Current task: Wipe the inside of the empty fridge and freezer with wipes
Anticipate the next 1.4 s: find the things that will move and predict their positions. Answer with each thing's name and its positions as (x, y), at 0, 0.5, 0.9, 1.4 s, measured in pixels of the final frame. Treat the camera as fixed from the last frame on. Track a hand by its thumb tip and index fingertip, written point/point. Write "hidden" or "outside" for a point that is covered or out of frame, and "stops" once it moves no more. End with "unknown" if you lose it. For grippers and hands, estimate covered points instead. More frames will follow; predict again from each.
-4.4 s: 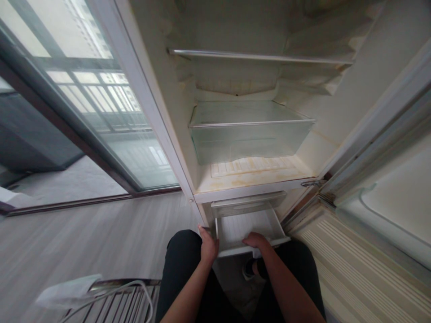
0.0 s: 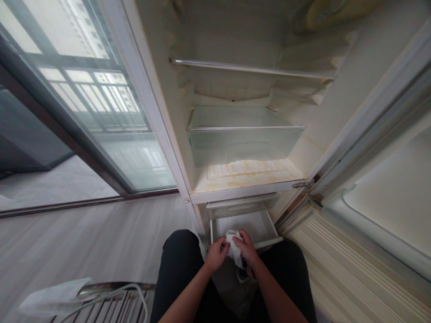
white cleaning wipe: (234, 247) (238, 243) (236, 248) (238, 256)
left hand: (229, 243)/(226, 248) (232, 243)/(233, 245) (233, 249)/(235, 249) (233, 247)/(240, 252)
right hand: (234, 237)/(237, 237) (242, 234)/(241, 231) (238, 243)/(237, 239) (239, 246)/(235, 241)

